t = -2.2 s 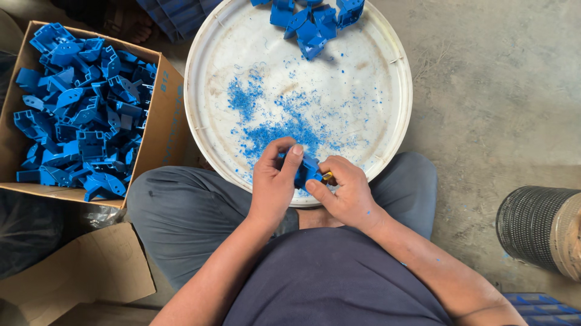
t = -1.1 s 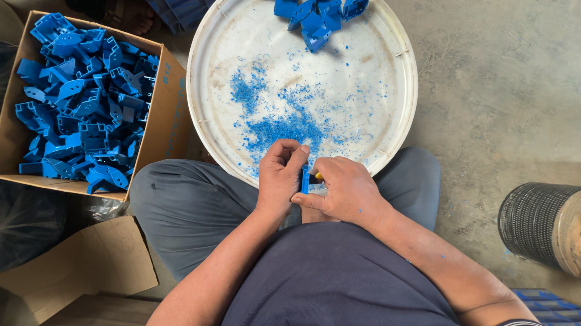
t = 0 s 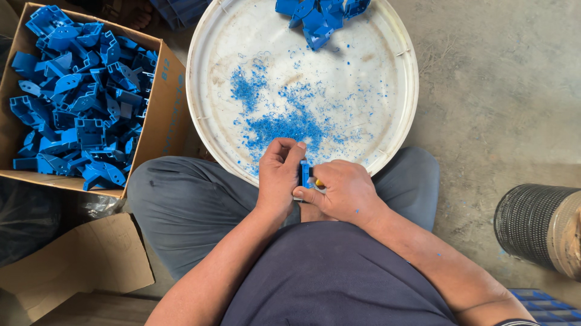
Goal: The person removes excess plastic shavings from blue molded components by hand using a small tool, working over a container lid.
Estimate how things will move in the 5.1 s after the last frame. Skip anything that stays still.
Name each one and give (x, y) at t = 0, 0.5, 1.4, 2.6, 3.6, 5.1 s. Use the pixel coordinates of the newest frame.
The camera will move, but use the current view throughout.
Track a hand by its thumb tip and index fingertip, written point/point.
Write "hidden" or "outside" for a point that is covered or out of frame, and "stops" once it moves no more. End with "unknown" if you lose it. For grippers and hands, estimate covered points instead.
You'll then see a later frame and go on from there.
blue molded plastic component: (304, 175) (304, 174) (306, 174) (307, 173) (302, 161) (300, 177)
yellow utility knife: (320, 182) (321, 181) (330, 161) (324, 172) (326, 171) hidden
left hand: (302, 145)/(300, 149) (301, 143)/(298, 147) (292, 145)/(296, 158) (297, 144)/(296, 166) (302, 159)/(302, 161) (294, 145)/(294, 164)
right hand: (294, 196)/(322, 186) (294, 197)/(324, 184) (310, 178)/(324, 164) (298, 199)/(325, 176) (301, 182)/(327, 180) (315, 179)/(313, 176)

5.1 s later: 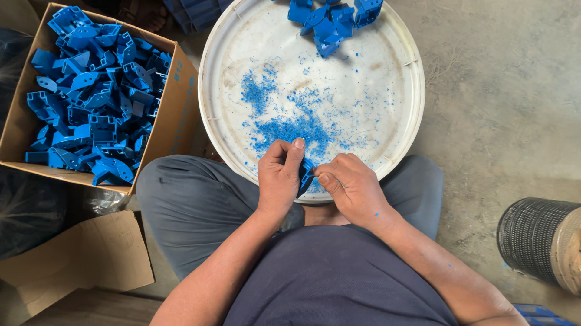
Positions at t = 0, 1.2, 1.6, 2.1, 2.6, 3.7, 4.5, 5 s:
yellow utility knife: hidden hidden hidden (339, 174) (338, 160) (334, 168) (327, 170) (330, 170)
left hand: (300, 142)/(298, 161) (302, 144)/(301, 161) (302, 144)/(302, 162) (305, 146)/(302, 164) (300, 144)/(304, 162) (309, 144)/(306, 157) (311, 144)/(307, 157) (314, 145)/(309, 158)
right hand: (319, 177)/(317, 174) (318, 179)/(315, 174) (318, 180)/(315, 175) (314, 183)/(314, 169) (335, 163)/(327, 153) (309, 202)/(325, 164) (303, 204)/(325, 168) (305, 203)/(327, 169)

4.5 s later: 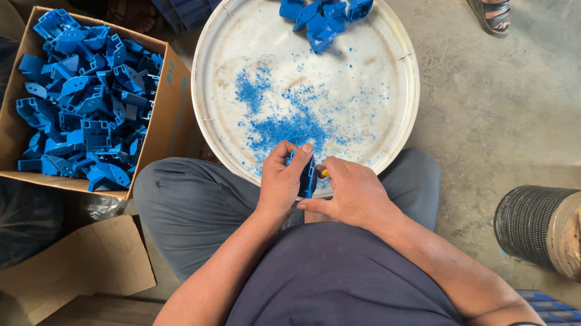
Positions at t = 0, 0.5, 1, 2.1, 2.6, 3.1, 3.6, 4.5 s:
yellow utility knife: (324, 173) (326, 173) (326, 173) (323, 179) (322, 182) (324, 180) (323, 187) (329, 176)
left hand: (307, 147)/(304, 161) (310, 148)/(305, 162) (311, 147)/(307, 161) (309, 150)/(305, 165) (305, 146)/(301, 161) (302, 144)/(298, 160) (301, 143)/(297, 159) (280, 143)/(286, 148)
right hand: (302, 209)/(322, 171) (303, 207)/(323, 172) (303, 211)/(324, 174) (300, 209)/(323, 180) (300, 205)/(325, 185) (300, 203)/(325, 183) (299, 203)/(325, 188) (306, 187)/(331, 184)

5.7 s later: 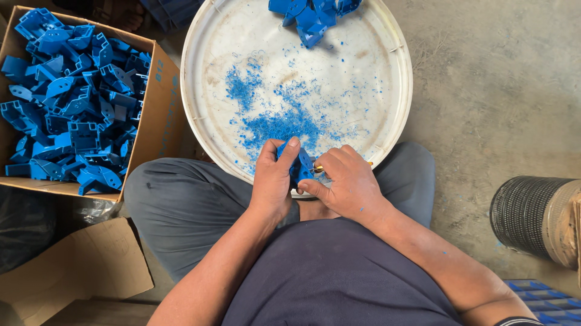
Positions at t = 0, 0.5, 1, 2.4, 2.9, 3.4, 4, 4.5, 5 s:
blue molded plastic component: (299, 165) (298, 165) (297, 163) (297, 161) (298, 163) (298, 163) (305, 154) (298, 138) hidden
yellow utility knife: (320, 168) (318, 167) (321, 185) (335, 163) (322, 172) (323, 178) (325, 162) (325, 136) hidden
left hand: (294, 139)/(290, 149) (295, 138)/(290, 150) (297, 137)/(289, 145) (292, 144)/(293, 142) (278, 137)/(289, 150) (278, 136)/(287, 153) (295, 140)/(291, 133) (283, 132)/(289, 128) (275, 105)/(277, 101)
right hand: (299, 188)/(319, 170) (299, 187)/(319, 171) (298, 192)/(324, 191) (307, 179)/(321, 155) (302, 187)/(320, 171) (300, 186)/(325, 184) (306, 170)/(317, 164) (314, 141)/(310, 142) (339, 149)/(331, 127)

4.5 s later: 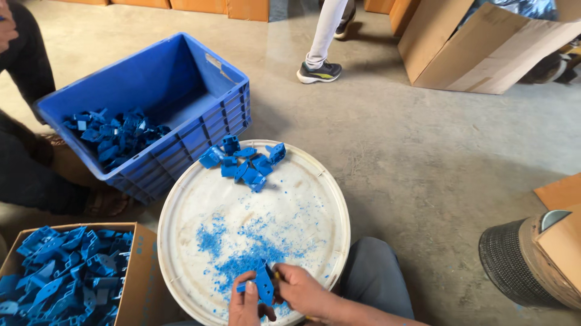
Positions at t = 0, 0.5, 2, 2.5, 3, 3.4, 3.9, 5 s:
blue molded plastic component: (263, 285) hidden (242, 268) (240, 279) (242, 260) (254, 266) stops
yellow utility knife: (278, 276) hidden (268, 281) (259, 292) (273, 271) (272, 282) (285, 281) (275, 270)
left hand: (247, 285)/(253, 279) (234, 264)/(235, 260) (236, 255)/(229, 254) (231, 269)/(229, 255) (232, 249)/(230, 249) (246, 253)/(243, 257) (243, 253)/(242, 257) (238, 258)/(238, 262)
right hand: (269, 284)/(267, 286) (291, 282)/(281, 266) (275, 291)/(265, 278) (274, 300)/(260, 281) (283, 286)/(271, 268) (282, 291)/(268, 277) (283, 290)/(274, 271) (283, 294)/(270, 272)

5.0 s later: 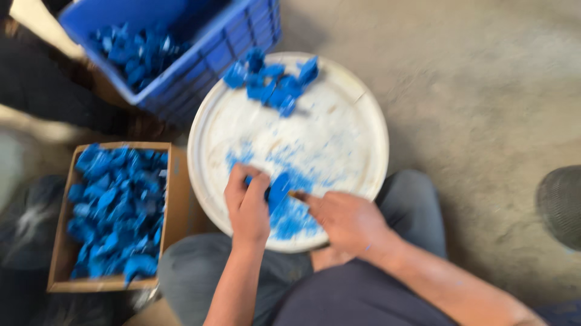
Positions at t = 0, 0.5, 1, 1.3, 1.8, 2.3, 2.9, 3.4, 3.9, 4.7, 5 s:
blue molded plastic component: (276, 188) (279, 190) (282, 191) (258, 200) (271, 201) (279, 205) stops
yellow utility knife: (301, 197) (305, 183) (308, 173) (313, 182) (296, 210) (297, 211) (295, 207) (295, 202) stops

